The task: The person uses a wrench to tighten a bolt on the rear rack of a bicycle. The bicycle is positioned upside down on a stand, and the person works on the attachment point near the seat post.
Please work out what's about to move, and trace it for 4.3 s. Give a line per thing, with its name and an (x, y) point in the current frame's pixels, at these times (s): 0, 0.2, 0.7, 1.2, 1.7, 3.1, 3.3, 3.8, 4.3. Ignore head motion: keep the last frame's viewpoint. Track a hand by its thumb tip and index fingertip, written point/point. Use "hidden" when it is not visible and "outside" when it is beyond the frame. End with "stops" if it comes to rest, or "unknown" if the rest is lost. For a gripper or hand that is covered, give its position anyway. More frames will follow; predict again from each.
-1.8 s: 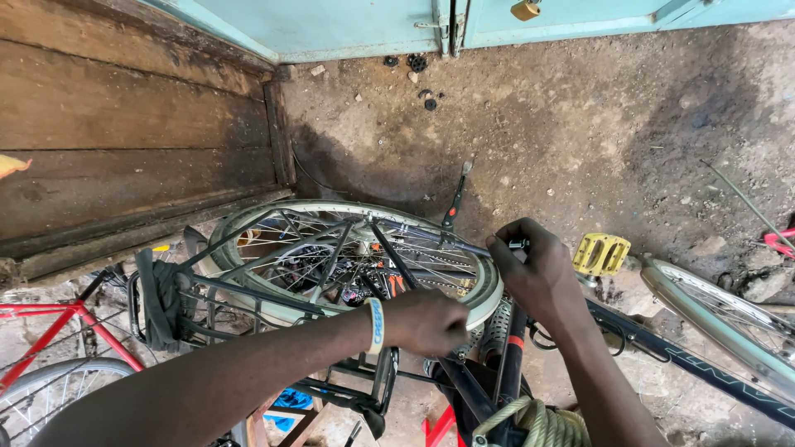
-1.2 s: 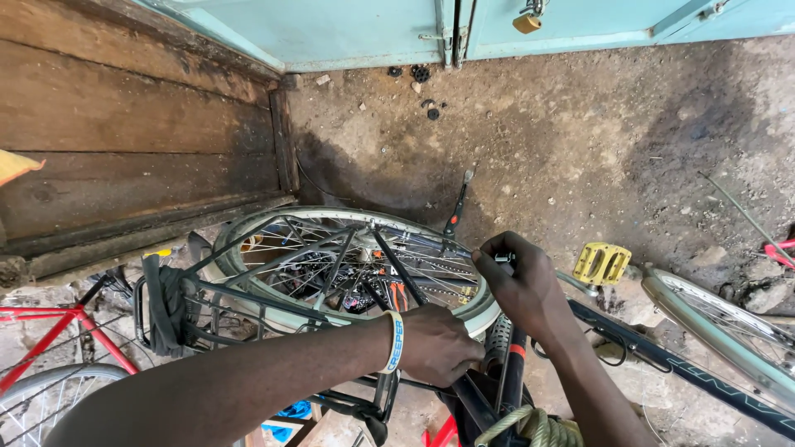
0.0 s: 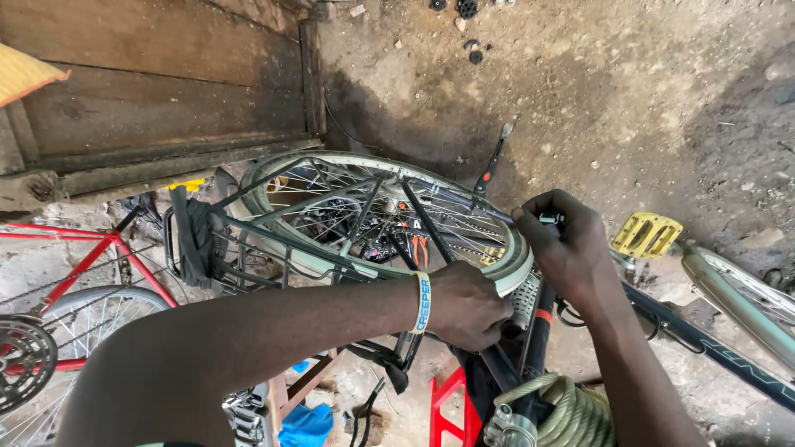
left hand: (497, 329)/(487, 317) (499, 325)/(486, 322) (511, 313)/(488, 312) (512, 315)/(490, 312) (506, 318)/(486, 315) (498, 323)/(484, 321) (509, 320)/(478, 319) (494, 324)/(492, 324) (512, 330)/(483, 315)

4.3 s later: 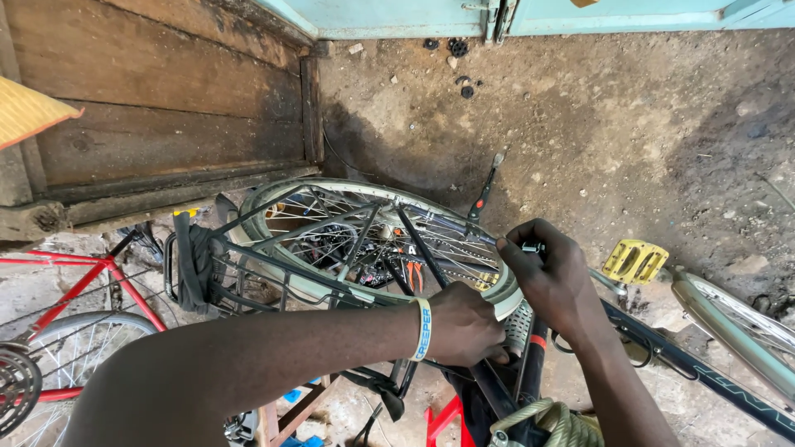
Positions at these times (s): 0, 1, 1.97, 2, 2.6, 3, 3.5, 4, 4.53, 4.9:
left hand: (506, 357)/(477, 342) (491, 351)/(473, 346) (490, 354)/(480, 346) (489, 353)/(480, 347) (503, 347)/(484, 342) (499, 347)/(480, 342) (497, 352)/(485, 349) (502, 349)/(484, 341) stops

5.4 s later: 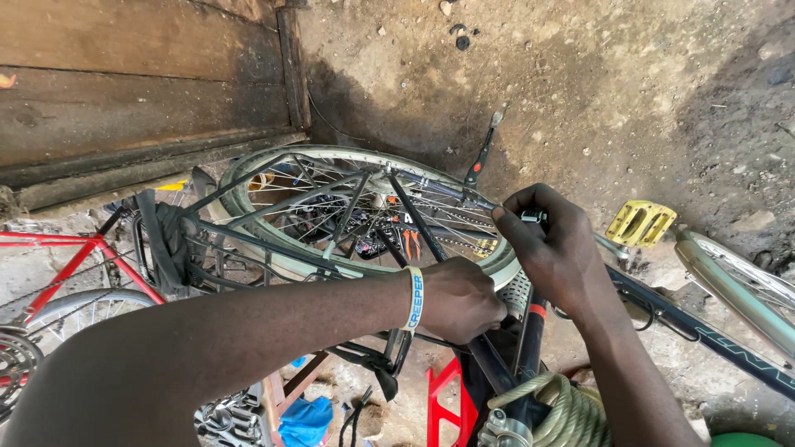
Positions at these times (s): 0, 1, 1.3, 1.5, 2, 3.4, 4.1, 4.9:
small black and silver wrench: (532, 217) (532, 220) (533, 218) (546, 221) (539, 217) (515, 262) stops
left hand: (498, 323)/(483, 322) (474, 308)/(494, 326) (473, 316)/(480, 325) (469, 291)/(470, 298) (488, 200)/(503, 220) (497, 296)/(492, 298) (497, 297)/(489, 299) (492, 307)/(477, 303)
right hand: (499, 216)/(502, 219) (496, 218)/(501, 222) (499, 217)/(501, 220) (515, 225)/(508, 230) (503, 220)/(509, 209) (528, 191)/(521, 217) (531, 193)/(524, 215) (519, 190)/(510, 224)

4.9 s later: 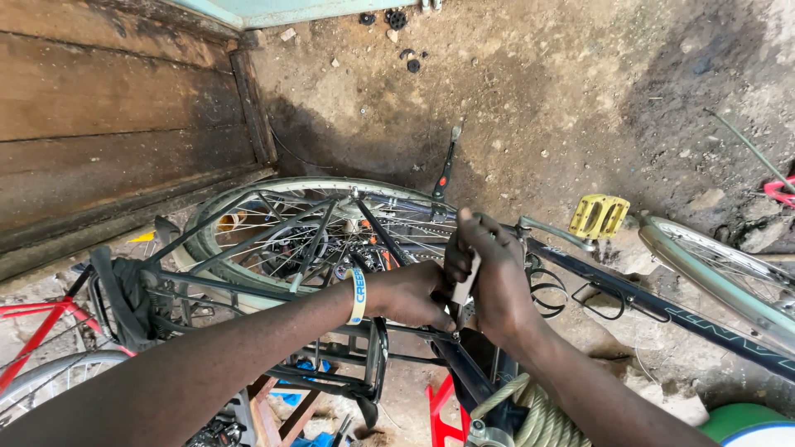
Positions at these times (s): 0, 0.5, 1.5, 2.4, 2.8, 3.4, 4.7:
left hand: (461, 322)/(447, 320) (472, 324)/(451, 312) (480, 316)/(459, 305) (472, 328)/(459, 306) (475, 331)/(461, 316) (477, 338)/(471, 311) (467, 352)/(442, 328)
right hand: (464, 210)/(460, 242) (476, 205)/(479, 241) (480, 190)/(480, 245) (495, 194)/(485, 242) (487, 199)/(477, 236) (493, 191)/(468, 245) (479, 195)/(470, 228)

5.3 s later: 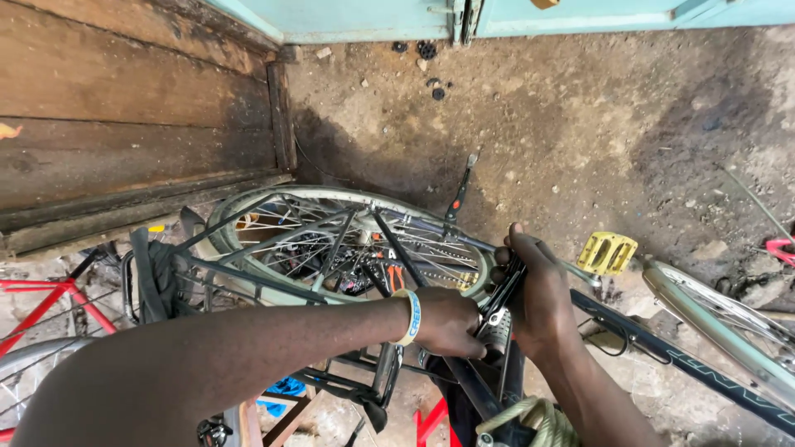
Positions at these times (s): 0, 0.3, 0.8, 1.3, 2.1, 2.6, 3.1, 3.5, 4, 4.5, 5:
small black and silver wrench: (501, 293) (505, 299) (500, 314) (503, 300) hidden hidden hidden hidden hidden hidden hidden
right hand: (516, 228)/(508, 247) (510, 226)/(498, 269) (511, 225)/(520, 279) (512, 221)/(519, 268) (535, 205)/(551, 246) (519, 209)/(546, 248) (510, 215)/(542, 252) (504, 221)/(532, 259) stops

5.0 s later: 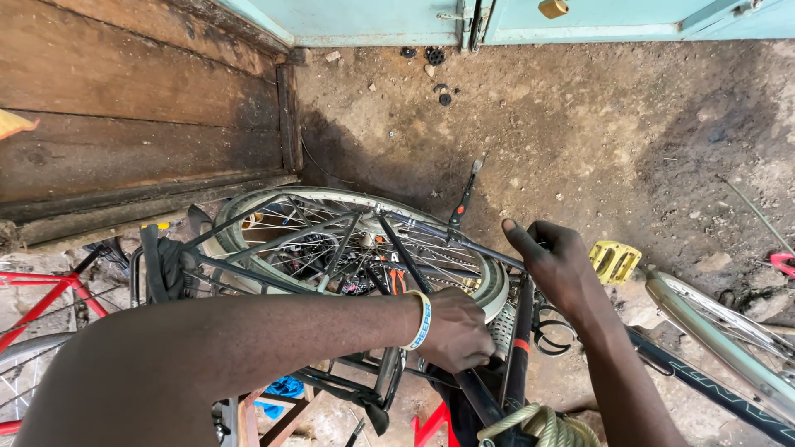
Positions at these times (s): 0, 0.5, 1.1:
left hand: (485, 358)/(460, 353) (484, 351)/(483, 352) (477, 354)/(457, 349)

